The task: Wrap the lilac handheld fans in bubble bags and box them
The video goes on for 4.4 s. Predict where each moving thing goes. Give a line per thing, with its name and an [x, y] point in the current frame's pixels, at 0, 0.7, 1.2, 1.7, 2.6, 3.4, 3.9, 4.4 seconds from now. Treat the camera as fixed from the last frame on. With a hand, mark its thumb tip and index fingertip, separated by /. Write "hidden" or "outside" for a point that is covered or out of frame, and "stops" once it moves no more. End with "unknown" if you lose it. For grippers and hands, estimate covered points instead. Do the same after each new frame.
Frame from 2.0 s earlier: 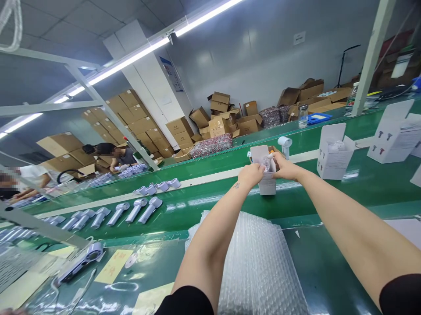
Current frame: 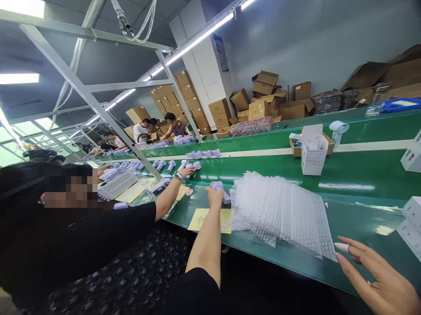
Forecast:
lilac handheld fan: [220, 192] [387, 291] [368, 285] [377, 290] [377, 278] [388, 281] [393, 281] hidden
clear bubble bag: hidden [315, 219] [330, 215] [341, 208] [368, 203] [362, 216] [373, 219] [383, 221]
left hand: [221, 190]/[213, 187] [317, 253]/[311, 243] [326, 239]/[325, 239] [334, 251]/[347, 259] [329, 237]/[339, 239] [356, 253]/[345, 242] [342, 241]/[350, 242] [369, 198]/[367, 197]
right hand: [340, 263]/[335, 249] [385, 285]/[367, 268] [363, 273]/[349, 256] [367, 268]/[361, 246] [373, 254]/[373, 249] [384, 256]/[372, 253] [385, 254]/[397, 264] unknown

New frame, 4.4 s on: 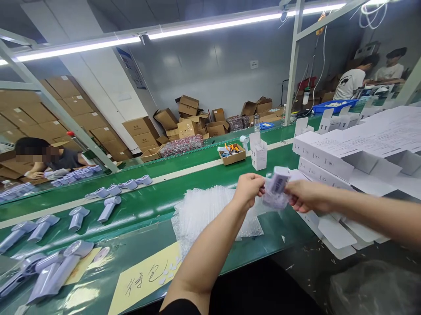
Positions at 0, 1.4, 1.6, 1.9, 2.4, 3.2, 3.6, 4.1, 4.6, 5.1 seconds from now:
lilac handheld fan: hidden [240, 175] [247, 171] [264, 168] [253, 169] hidden hidden hidden hidden hidden
clear bubble bag: [275, 194] [233, 176] [243, 169] [264, 164] [253, 166] hidden hidden hidden hidden hidden
white retail box: [309, 208] [260, 195] [259, 196] [259, 196] [254, 177] [240, 160] stops
lilac handheld fan: hidden [159, 232] [159, 232] [159, 232] [159, 232] [225, 210] [262, 198] [293, 229] [292, 229] [280, 235]
clear bubble bag: hidden hidden hidden hidden hidden [244, 211] [244, 211] [243, 212] [242, 211] [256, 202]
left hand: [266, 183]/[265, 183] [219, 171]/[221, 171] [238, 164]/[234, 163] [267, 164]/[264, 155] [239, 177]/[235, 170] unknown

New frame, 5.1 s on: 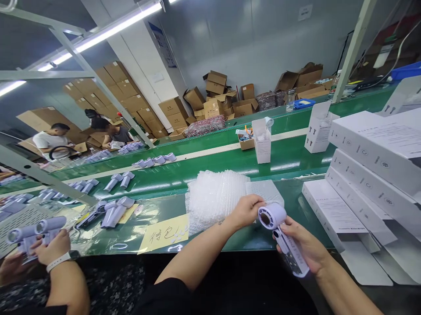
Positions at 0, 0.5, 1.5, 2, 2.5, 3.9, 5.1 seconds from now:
lilac handheld fan: [283, 236] [286, 243] [292, 235] [297, 210] hidden [244, 192] [267, 163]
clear bubble bag: [265, 194] [276, 192] [262, 200] [265, 188] [278, 183] [242, 184] [267, 158]
white retail box: [330, 211] [330, 211] [330, 211] [330, 211] hidden [325, 215] [260, 196]
left hand: [264, 204]/[266, 206] [267, 212]/[271, 215] [280, 234]/[277, 236] [282, 202]/[281, 202] [271, 179]/[267, 179] [228, 167]/[229, 165] [270, 156]/[268, 149]
right hand: [280, 228]/[274, 218] [276, 225]/[275, 215] [284, 221]/[288, 211] [286, 194]/[286, 198] unknown

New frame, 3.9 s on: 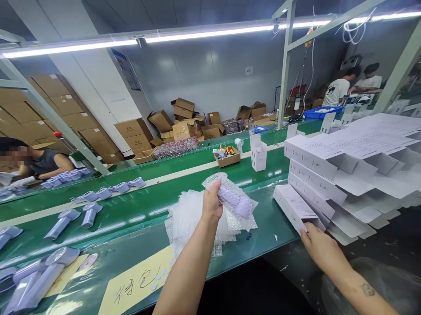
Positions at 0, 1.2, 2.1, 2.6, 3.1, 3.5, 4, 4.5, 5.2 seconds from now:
lilac handheld fan: [235, 200] [250, 172] [238, 153] hidden hidden hidden hidden hidden hidden
clear bubble bag: [230, 195] [250, 168] [238, 151] hidden hidden hidden hidden hidden hidden
white retail box: [295, 208] [247, 204] [236, 163] stops
lilac handheld fan: hidden hidden hidden [156, 233] [154, 241] [189, 212] [293, 224] [286, 241] [287, 241]
clear bubble bag: hidden hidden [242, 214] [242, 214] [242, 214] [242, 214] [246, 214] [254, 207] [259, 200]
left hand: [219, 180]/[217, 179] [252, 166]/[249, 161] [258, 232]/[257, 218] [245, 239]/[244, 230] [159, 250]/[151, 251] [198, 226]/[195, 232] [248, 243]/[246, 242] [256, 227]/[259, 230] [260, 233]/[262, 232]
right hand: [305, 230]/[305, 234] [252, 196]/[252, 183] [238, 162]/[240, 148] [236, 163]/[237, 151] [249, 238]/[241, 228] [257, 218]/[251, 216] [291, 220]/[285, 218] [280, 237]/[269, 224] [275, 233]/[270, 226]

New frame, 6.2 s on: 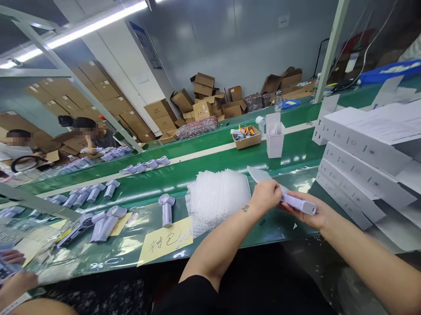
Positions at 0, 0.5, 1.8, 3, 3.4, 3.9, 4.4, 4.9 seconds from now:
lilac handheld fan: [294, 201] hidden [239, 173] [283, 154] [270, 140] [262, 131] hidden hidden
clear bubble bag: [263, 179] [270, 187] [234, 170] [276, 152] [269, 140] [263, 131] hidden hidden
white retail box: hidden hidden [318, 134] [266, 187] [267, 178] [262, 141] [270, 139] [270, 139]
lilac handheld fan: [166, 209] [166, 209] [166, 209] [166, 209] [166, 209] [167, 199] [169, 197] [271, 192]
left hand: [279, 191]/[282, 193] [263, 181]/[265, 184] [217, 154]/[214, 155] [286, 161]/[280, 153] [291, 182]/[277, 173] [181, 189]/[182, 190] [177, 197]/[166, 197] [243, 220]/[240, 210]

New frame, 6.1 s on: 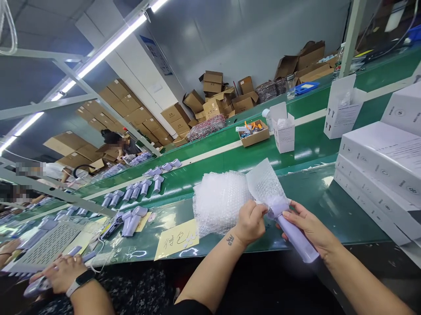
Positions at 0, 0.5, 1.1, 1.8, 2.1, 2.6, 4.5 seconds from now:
lilac handheld fan: [293, 228] [293, 232] [294, 229] [255, 196] [266, 205] [244, 222] hidden
clear bubble bag: [266, 186] [269, 183] [264, 188] [263, 184] [268, 192] [246, 202] hidden
lilac handheld fan: hidden hidden [162, 221] [162, 221] [162, 221] [162, 221] [172, 208]
left hand: [259, 211]/[266, 211] [266, 216]/[272, 219] [278, 210]/[283, 209] [250, 160]/[242, 152] [265, 205]/[255, 164] [240, 181]/[240, 174] [174, 210]/[171, 214]
right hand: [283, 212]/[282, 203] [284, 212]/[285, 206] [284, 205]/[289, 210] [287, 168]/[297, 162] [266, 175]/[272, 167] unknown

